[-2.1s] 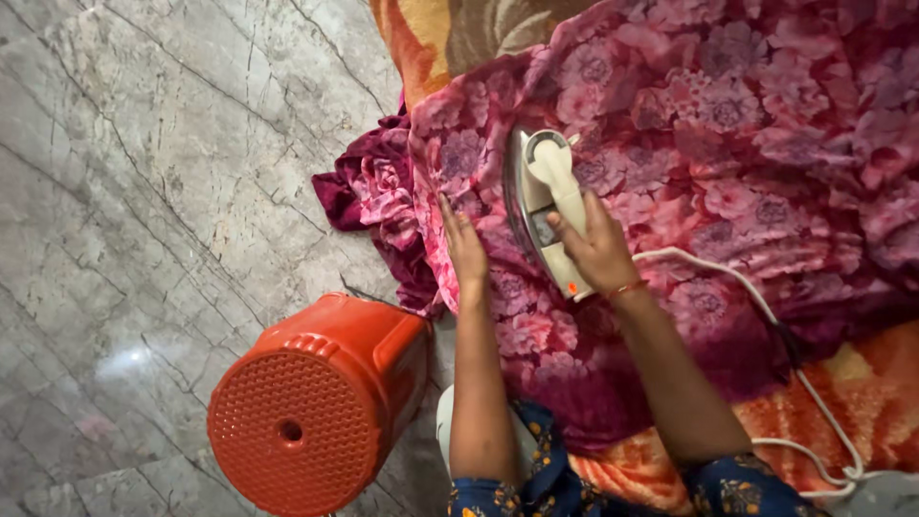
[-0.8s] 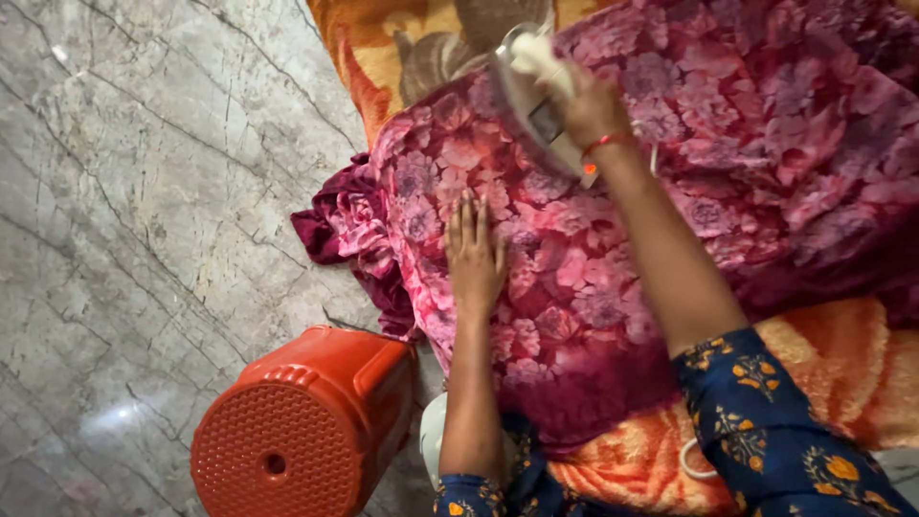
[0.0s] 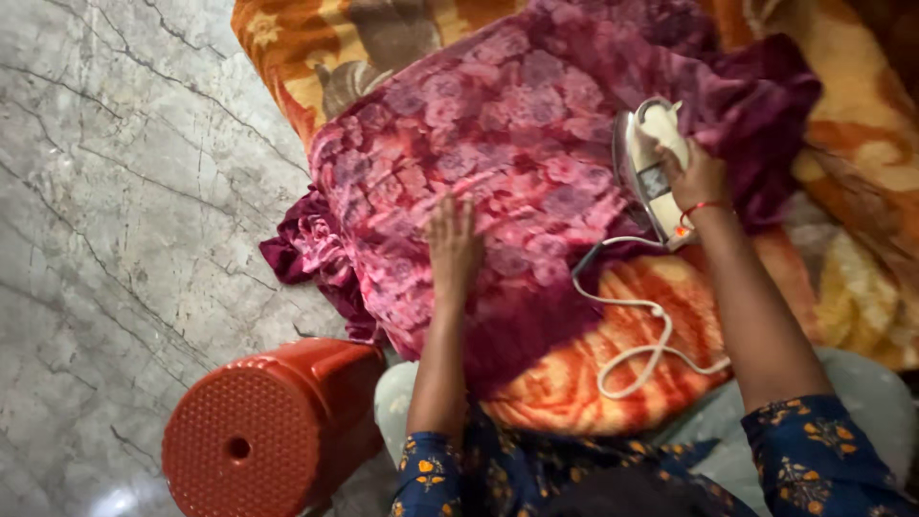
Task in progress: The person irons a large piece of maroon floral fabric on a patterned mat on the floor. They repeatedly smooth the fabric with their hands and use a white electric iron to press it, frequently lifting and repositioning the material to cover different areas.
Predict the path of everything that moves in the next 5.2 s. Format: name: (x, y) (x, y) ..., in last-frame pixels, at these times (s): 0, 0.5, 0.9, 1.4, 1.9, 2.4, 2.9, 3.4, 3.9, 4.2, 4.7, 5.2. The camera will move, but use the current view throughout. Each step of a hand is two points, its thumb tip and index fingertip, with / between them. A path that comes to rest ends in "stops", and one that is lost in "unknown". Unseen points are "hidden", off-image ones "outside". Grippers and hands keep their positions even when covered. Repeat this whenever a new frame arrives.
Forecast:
white electric iron: (655, 172) (747, 293) (802, 300) (826, 314) (801, 310) stops
maroon floral fabric: (538, 180) (538, 180) (538, 180) (538, 180) (538, 180) (551, 207) (558, 199) (549, 166) (554, 156) (566, 154) (589, 179) (595, 185)
left hand: (481, 235)/(466, 199) (560, 326)/(558, 284) (562, 341)/(558, 302) (541, 352)/(535, 303) (500, 324)/(508, 288) (527, 339)/(507, 299) (510, 317)/(507, 302) (481, 311)/(476, 282) (464, 296)/(439, 268) (437, 283)/(418, 256) (499, 314)/(496, 297) (491, 294)/(487, 286)
right hand: (657, 149)/(679, 139) (740, 292)/(743, 263) (720, 290)/(747, 246) (718, 295)/(715, 270) (673, 311)/(671, 302) (537, 308)/(536, 317) (540, 315)/(525, 329) (539, 271)/(521, 270) (666, 198)/(651, 197) (833, 156)/(796, 135) (914, 161)/(890, 142) (910, 163)/(893, 146)

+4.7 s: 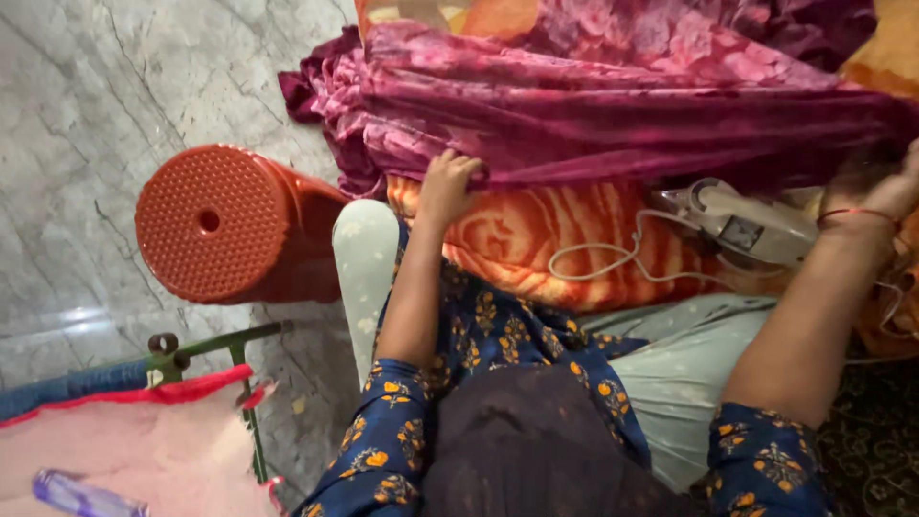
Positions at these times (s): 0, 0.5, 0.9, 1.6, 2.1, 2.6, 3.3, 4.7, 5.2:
maroon floral fabric: (610, 101) (614, 112) (617, 109) (617, 109) (615, 93) (611, 105) (620, 110) (617, 50) outside
left hand: (479, 190)/(481, 170) (477, 169)/(476, 160) (520, 154)/(527, 137) (585, 134)/(588, 123) (436, 118)/(439, 107) (478, 200)/(517, 198) (472, 185)/(477, 174) (394, 95)/(395, 93) outside
right hand: outside/(913, 111) outside/(915, 124) outside (912, 156)/(897, 144) outside/(902, 123) outside/(911, 118) outside (847, 26)/(816, 21) outside

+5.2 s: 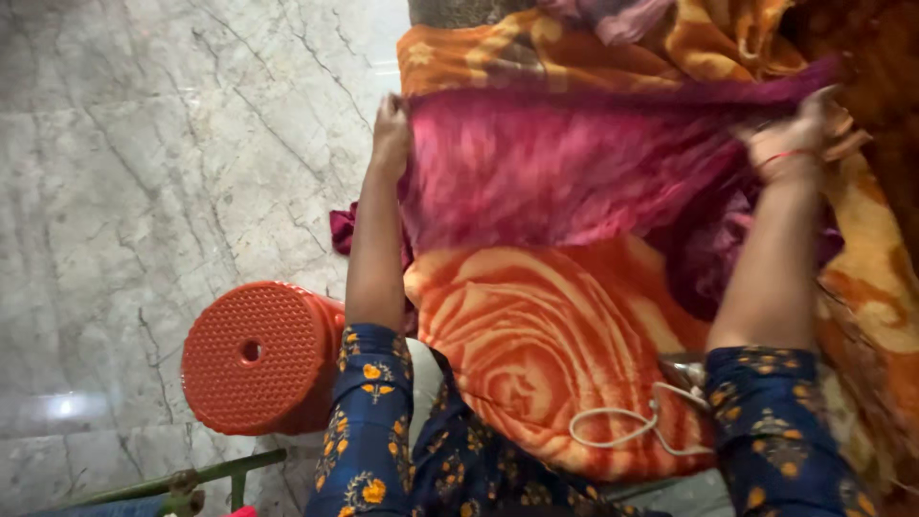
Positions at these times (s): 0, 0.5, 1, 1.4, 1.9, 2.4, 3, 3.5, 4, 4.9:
white electric iron: (695, 376) (695, 376) (695, 376) (695, 376) (695, 376) (695, 376) (746, 426) (692, 395) (568, 347) (503, 319)
maroon floral fabric: (596, 165) (632, 103) (617, 157) (618, 197) (615, 233) (610, 252) (604, 267) (601, 284) (597, 258) (583, 256)
left hand: (404, 102)/(410, 105) (367, 154)/(372, 146) (421, 244)/(421, 239) (424, 277)/(421, 270) (440, 315)/(441, 308) (447, 352)/(447, 342) (494, 376)/(491, 350) (477, 375)/(480, 361) (478, 363)/(476, 362) (519, 296)/(489, 262)
right hand: (836, 76)/(782, 64) outside/(904, 77) (815, 191)/(827, 198) (801, 244)/(859, 242) (827, 301)/(813, 297) (792, 314)/(812, 324) (759, 359)/(758, 375) (781, 348)/(739, 364) (597, 311)/(597, 307) (623, 360)/(628, 351)

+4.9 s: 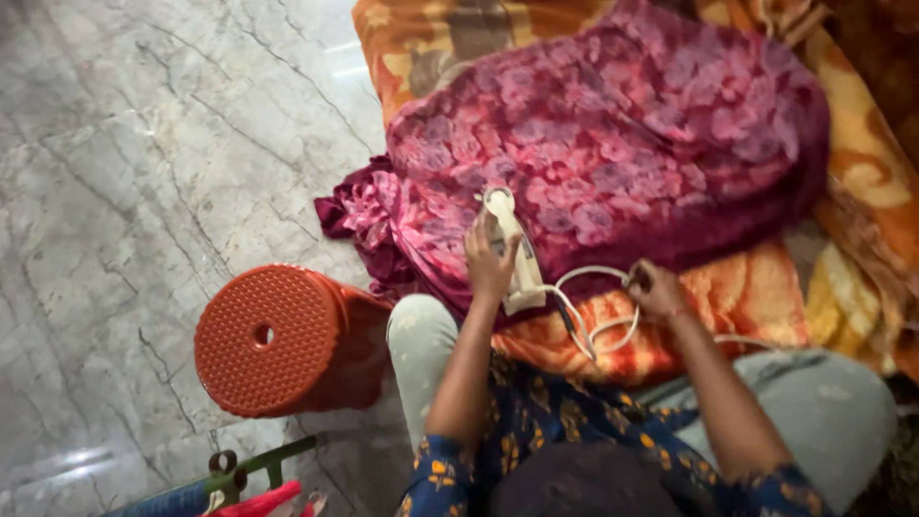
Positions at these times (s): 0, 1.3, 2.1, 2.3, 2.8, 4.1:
white electric iron: (510, 251) (496, 250) (468, 257) (457, 217) (547, 248) (654, 158)
left hand: (519, 236)/(484, 210) (510, 247)/(482, 198) (420, 235)/(419, 228) (423, 233)/(409, 221) (499, 244)/(483, 215) (505, 254)/(483, 206)
right hand: (625, 281)/(628, 271) (507, 238)/(501, 234) (484, 249)/(487, 239) (470, 202)/(480, 197) (567, 243)/(577, 237) (671, 154)/(678, 157)

